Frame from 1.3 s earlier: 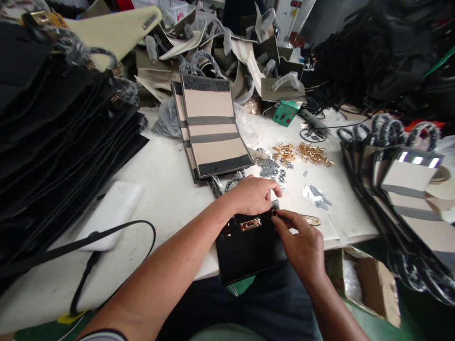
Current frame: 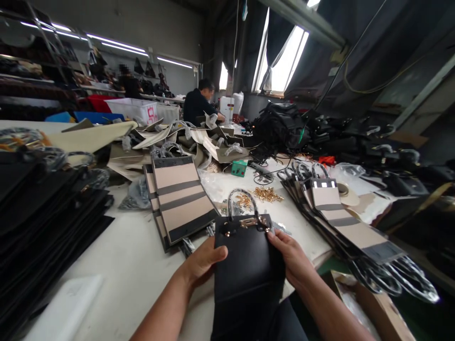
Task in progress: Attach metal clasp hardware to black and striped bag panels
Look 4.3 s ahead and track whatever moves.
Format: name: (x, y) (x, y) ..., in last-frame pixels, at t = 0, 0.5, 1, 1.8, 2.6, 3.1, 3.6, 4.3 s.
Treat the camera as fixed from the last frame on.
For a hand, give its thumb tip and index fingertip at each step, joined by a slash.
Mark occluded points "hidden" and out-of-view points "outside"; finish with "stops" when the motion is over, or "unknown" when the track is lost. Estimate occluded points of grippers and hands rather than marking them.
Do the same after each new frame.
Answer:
black bag panel with handles: (249, 275) (237, 246) (230, 245) (211, 275) stops
small gold clasp: hidden hidden hidden (244, 215) (233, 233) (232, 241) stops
left hand: (230, 247)/(241, 234) (224, 232)/(227, 224) (215, 229)/(215, 218) (226, 229)/(224, 219) (234, 237)/(237, 229) (236, 245)/(236, 236) (237, 245)/(238, 237) (238, 241)/(239, 233)
right hand: (269, 233)/(263, 234) (267, 203)/(266, 200) (264, 198)/(264, 198) (245, 217)/(249, 208) (235, 236)/(237, 236) (236, 243)/(238, 245) (238, 245)/(237, 246) (238, 232)/(239, 240)

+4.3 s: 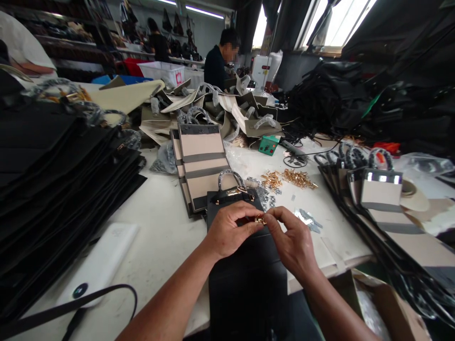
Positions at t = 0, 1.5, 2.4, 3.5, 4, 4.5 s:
black bag panel with handles: (247, 275) (241, 267) (253, 267) (258, 266) (255, 267) (255, 268)
small gold clasp: (260, 220) (243, 207) (236, 214) (266, 198) (265, 199) (263, 201)
left hand: (266, 225)/(267, 217) (220, 200)/(211, 196) (245, 208)/(245, 199) (230, 195)/(255, 197) (233, 197)/(253, 199) (234, 197)/(253, 197)
right hand: (266, 215)/(266, 223) (244, 209)/(245, 207) (236, 220)/(233, 213) (270, 201)/(263, 194) (269, 204)/(260, 196) (269, 207)/(258, 198)

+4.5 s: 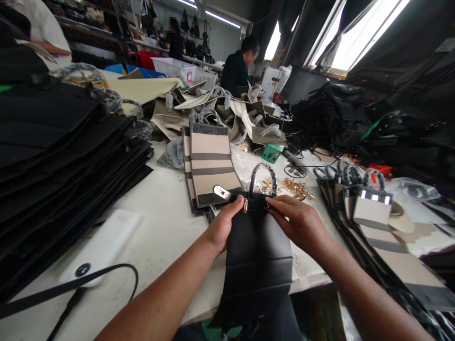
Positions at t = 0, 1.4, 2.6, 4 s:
small gold clasp: (267, 204) (264, 206) (263, 211) (262, 214)
left hand: (243, 197)/(259, 198) (242, 197)/(261, 198) (247, 201)/(263, 203) (247, 202)/(264, 208)
right hand: (273, 210)/(263, 200) (268, 210)/(260, 204) (266, 214)/(261, 215) (267, 218)/(264, 221)

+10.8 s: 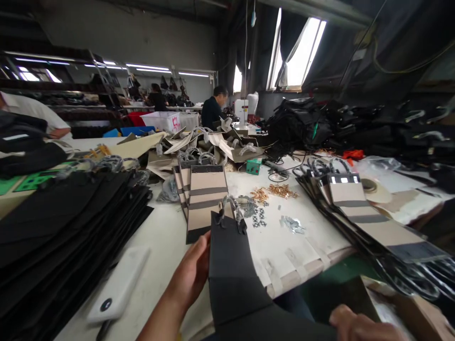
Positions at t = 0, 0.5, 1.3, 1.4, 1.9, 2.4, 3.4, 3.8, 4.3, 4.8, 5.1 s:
black bag panel with striped lining: (238, 289) (258, 273) (243, 254) (244, 256) (246, 260) stops
small gold clasp: hidden hidden hidden hidden hidden (240, 210) (237, 214) (236, 214) (235, 211) (233, 212) (231, 214)
left hand: (208, 233)/(225, 230) (231, 219)/(231, 218) (228, 213)/(224, 204) (227, 213)/(219, 200) (225, 215)/(224, 213) (226, 215)/(219, 218) (227, 209)/(228, 208) (229, 211)/(230, 208) (229, 211)/(230, 207) (226, 211)/(228, 206) (224, 212)/(228, 208)

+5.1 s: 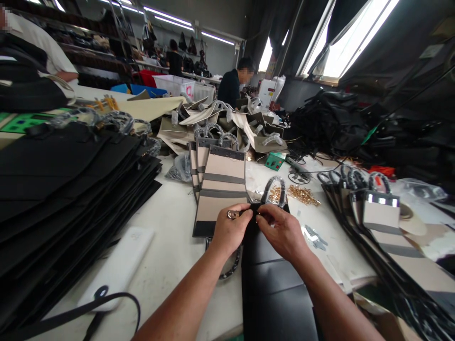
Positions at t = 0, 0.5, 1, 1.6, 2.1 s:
black bag panel with striped lining: (274, 282) (274, 281) (270, 278) (266, 259) (267, 265)
small gold clasp: (258, 214) (258, 209) (248, 208) (242, 205) (243, 205)
left hand: (252, 211)/(255, 206) (255, 211)/(258, 205) (246, 203)/(243, 201) (239, 201)/(236, 201) (241, 201)/(239, 203)
right hand: (260, 217)/(257, 214) (258, 212)/(260, 209) (256, 208)/(253, 206) (280, 197)/(279, 196) (295, 198)/(292, 200)

